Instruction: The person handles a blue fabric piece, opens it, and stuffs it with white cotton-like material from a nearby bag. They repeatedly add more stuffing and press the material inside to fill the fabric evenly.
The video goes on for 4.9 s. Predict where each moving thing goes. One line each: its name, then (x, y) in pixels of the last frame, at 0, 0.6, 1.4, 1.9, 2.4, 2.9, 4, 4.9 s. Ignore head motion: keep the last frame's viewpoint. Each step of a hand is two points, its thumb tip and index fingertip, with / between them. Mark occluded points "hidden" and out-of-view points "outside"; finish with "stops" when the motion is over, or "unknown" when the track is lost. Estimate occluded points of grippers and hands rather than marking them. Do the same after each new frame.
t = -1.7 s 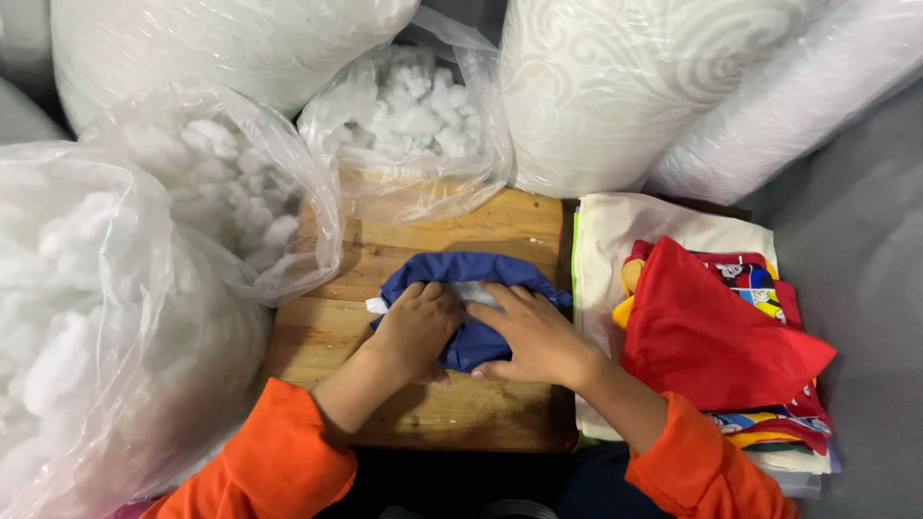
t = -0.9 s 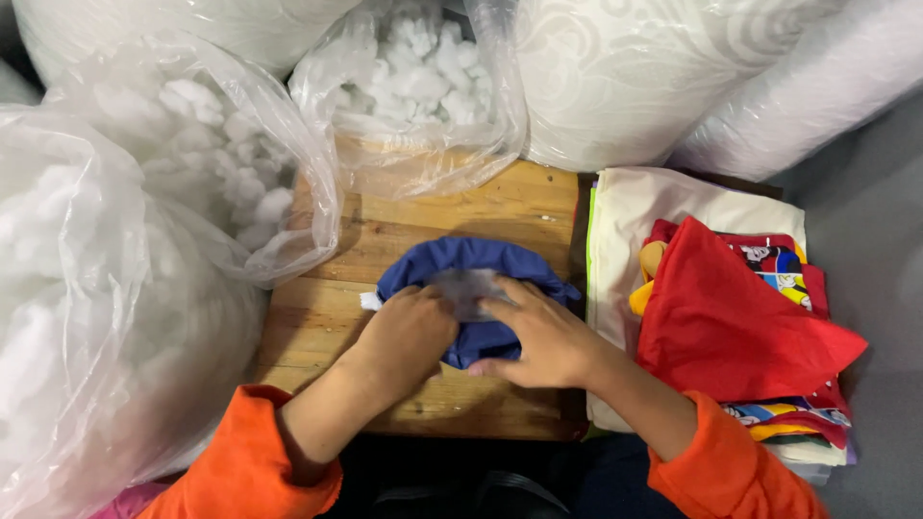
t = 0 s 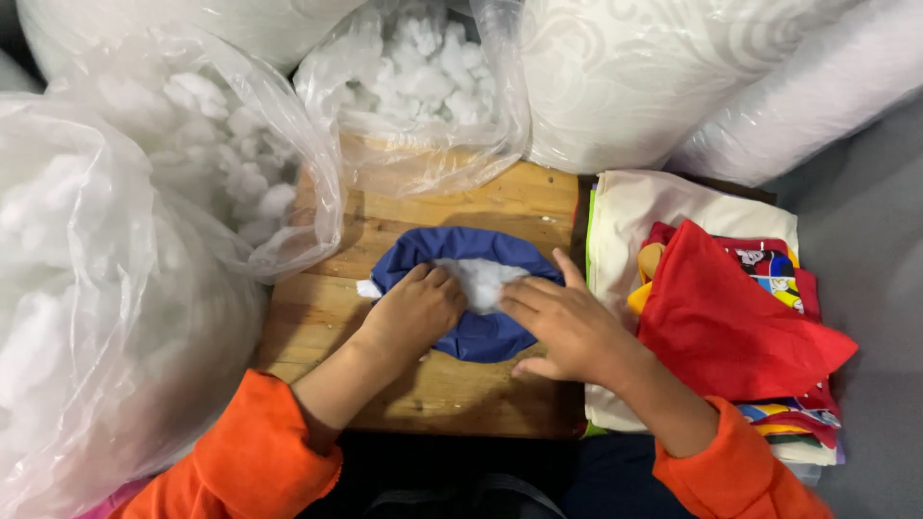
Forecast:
blue fabric cushion cover: (469, 291) (479, 291) (474, 318) (475, 308) (468, 297) (468, 297) (466, 289) (459, 300)
left hand: (449, 304)/(454, 304) (478, 383)/(472, 312) (458, 313)/(466, 311) (462, 329)/(453, 310) (464, 320)/(434, 326) (475, 373)/(440, 302) (451, 291)/(455, 285) (425, 320)/(422, 312)
right hand: (517, 374)/(502, 304) (488, 401)/(487, 314) (488, 355)/(502, 331) (484, 327)/(497, 323) (472, 378)/(490, 324) (505, 381)/(511, 340) (472, 383)/(473, 312) (456, 358)/(464, 329)

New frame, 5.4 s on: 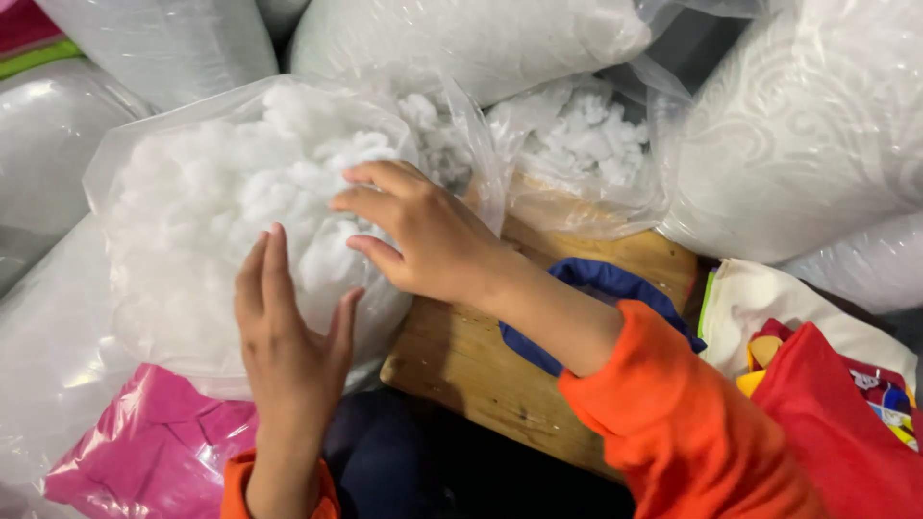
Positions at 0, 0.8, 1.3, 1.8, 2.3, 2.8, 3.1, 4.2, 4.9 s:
blue fabric cushion cover: (598, 306) (598, 306) (598, 306) (598, 306) (619, 325) (636, 333) (633, 325) (662, 321) (664, 335)
handful of white stuffing: hidden (335, 202) (651, 274) (634, 307) (604, 312) (609, 316) (597, 313) (616, 315) (619, 316)
left hand: (350, 288)/(275, 230) (298, 247)/(286, 190) (612, 315)/(647, 251) (597, 313)/(614, 274) (572, 335)/(584, 304) (591, 331)/(601, 289) (566, 275)/(554, 257) (591, 341)/(634, 301) (602, 344)/(620, 289)
right hand: (354, 243)/(333, 205) (335, 218)/(329, 188) (666, 316)/(667, 269) (637, 326)/(646, 306) (619, 338)/(617, 302) (617, 336)/(607, 314) (625, 331)/(613, 293) (606, 380)/(615, 335) (631, 351)/(633, 342)

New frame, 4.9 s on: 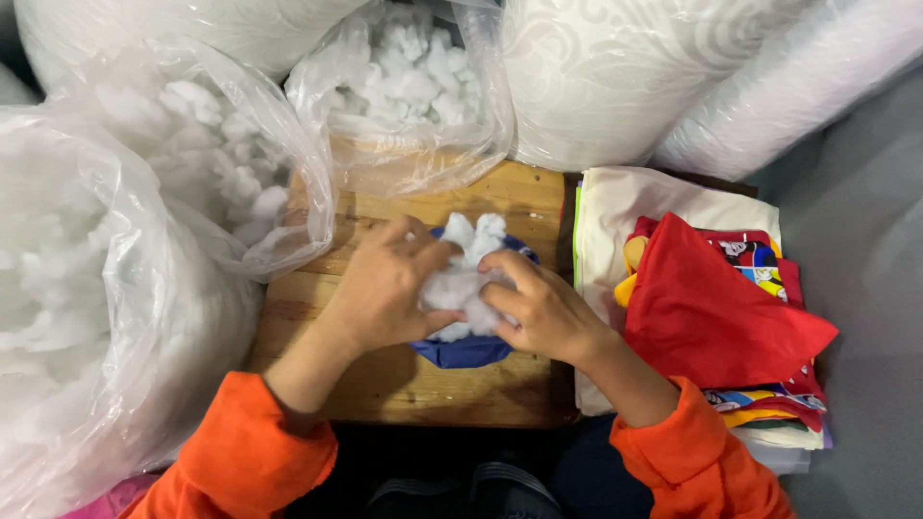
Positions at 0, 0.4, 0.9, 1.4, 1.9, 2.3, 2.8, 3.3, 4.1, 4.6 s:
blue fabric cushion cover: (467, 310) (475, 307) (462, 301) (472, 306) (474, 303) (472, 304) (474, 307) (484, 316) (476, 246) (488, 271)
handful of white stuffing: (467, 281) (463, 292) (450, 301) (478, 292) (486, 299) (480, 307) (488, 313) hidden hidden hidden
left hand: (455, 317)/(454, 256) (436, 307)/(448, 275) (412, 297)/(403, 281) (420, 298)/(411, 252) (452, 343)/(489, 263) (447, 328)/(438, 323) (478, 344)/(481, 288) (480, 374)/(439, 341) (457, 304)/(470, 271) (480, 301)/(443, 292)
right hand: (493, 312)/(491, 302) (448, 310)/(439, 257) (453, 325)/(420, 322) (437, 318)/(427, 286) (524, 329)/(520, 308) (478, 395)/(504, 339) (496, 321)/(492, 298) (502, 406)/(516, 350) (522, 304)/(511, 262) (488, 330)/(497, 297)

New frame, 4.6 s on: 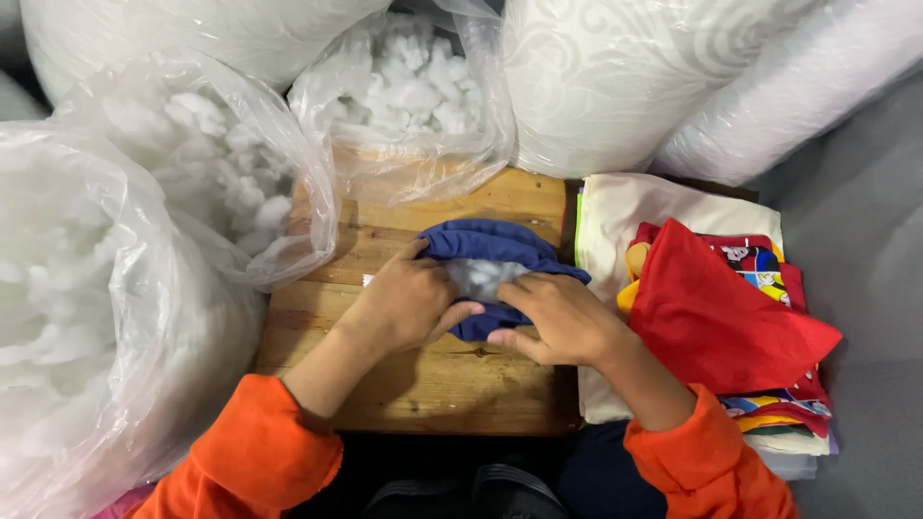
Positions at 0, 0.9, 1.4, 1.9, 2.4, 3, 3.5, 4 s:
blue fabric cushion cover: (490, 278) (485, 302) (489, 312) (477, 314) (491, 298) (503, 210) (494, 308) (489, 298)
left hand: (483, 308)/(446, 299) (506, 378)/(474, 325) (438, 295)/(436, 271) (428, 261)/(416, 254) (464, 296)/(468, 273) (455, 260)/(484, 243) (474, 310)/(505, 290) (493, 270)/(495, 215)
right hand: (492, 338)/(500, 304) (520, 318)/(507, 299) (538, 330)/(543, 305) (572, 282)/(565, 255) (562, 289)/(569, 258) (671, 266)/(618, 255) (591, 254)/(584, 233) (500, 267)/(500, 223)

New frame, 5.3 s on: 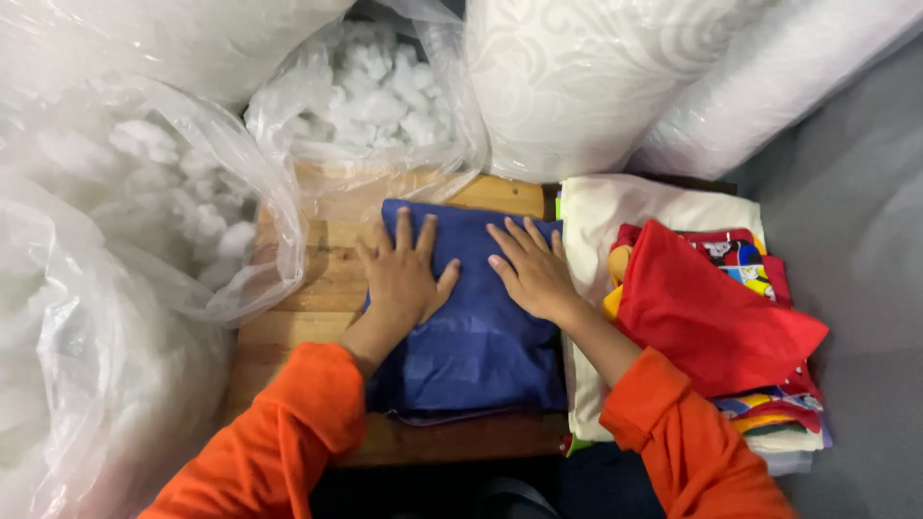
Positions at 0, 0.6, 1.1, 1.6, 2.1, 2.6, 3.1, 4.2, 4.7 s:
blue fabric cushion cover: (469, 313) (468, 308) (463, 311) (501, 303) (479, 318) stops
left hand: (457, 268)/(431, 219) (479, 292)/(467, 250) (510, 300)/(465, 262) (388, 266)/(435, 298) (453, 302)/(465, 248) (483, 284)/(484, 223) (478, 308)/(465, 245) (468, 287)/(444, 238) (499, 331)/(495, 247)
right hand: (493, 260)/(488, 228) (490, 282)/(478, 263) (504, 288)/(523, 275) (460, 323)/(433, 293) (486, 280)/(480, 243) (490, 272)/(497, 221) (494, 274)/(489, 240) (523, 273)/(525, 239) (503, 278)/(495, 233)

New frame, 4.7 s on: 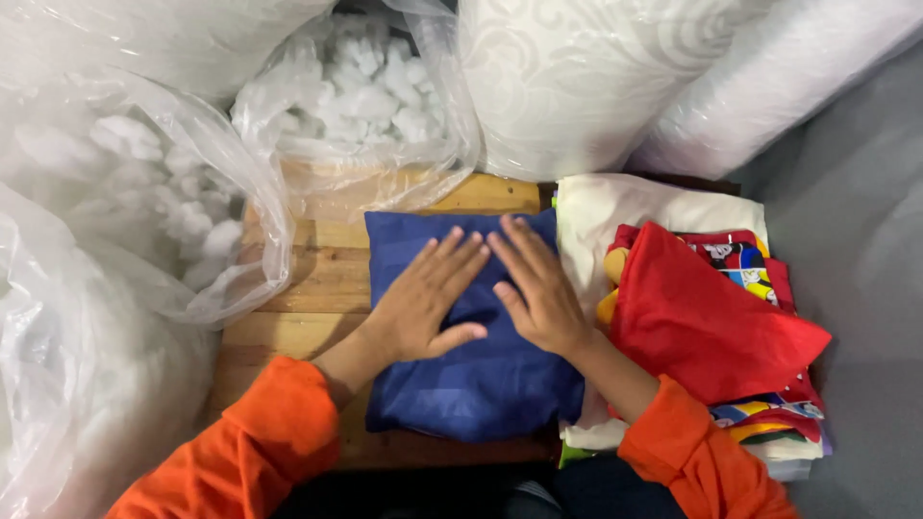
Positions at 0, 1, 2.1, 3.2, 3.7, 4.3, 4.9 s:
blue fabric cushion cover: (470, 324) (468, 323) (457, 323) (467, 324) (460, 286) (444, 294) (472, 287)
left hand: (488, 338)/(487, 251) (464, 414)/(434, 349) (396, 285)/(397, 281) (371, 274)/(396, 283) (358, 249)/(390, 241) (343, 224)/(376, 225) (409, 257)/(423, 275)
right hand: (494, 282)/(487, 236) (544, 306)/(538, 293) (546, 319)/(558, 303) (416, 420)/(457, 364) (515, 264)/(527, 260) (554, 253)/(492, 222) (553, 241)/(540, 242)

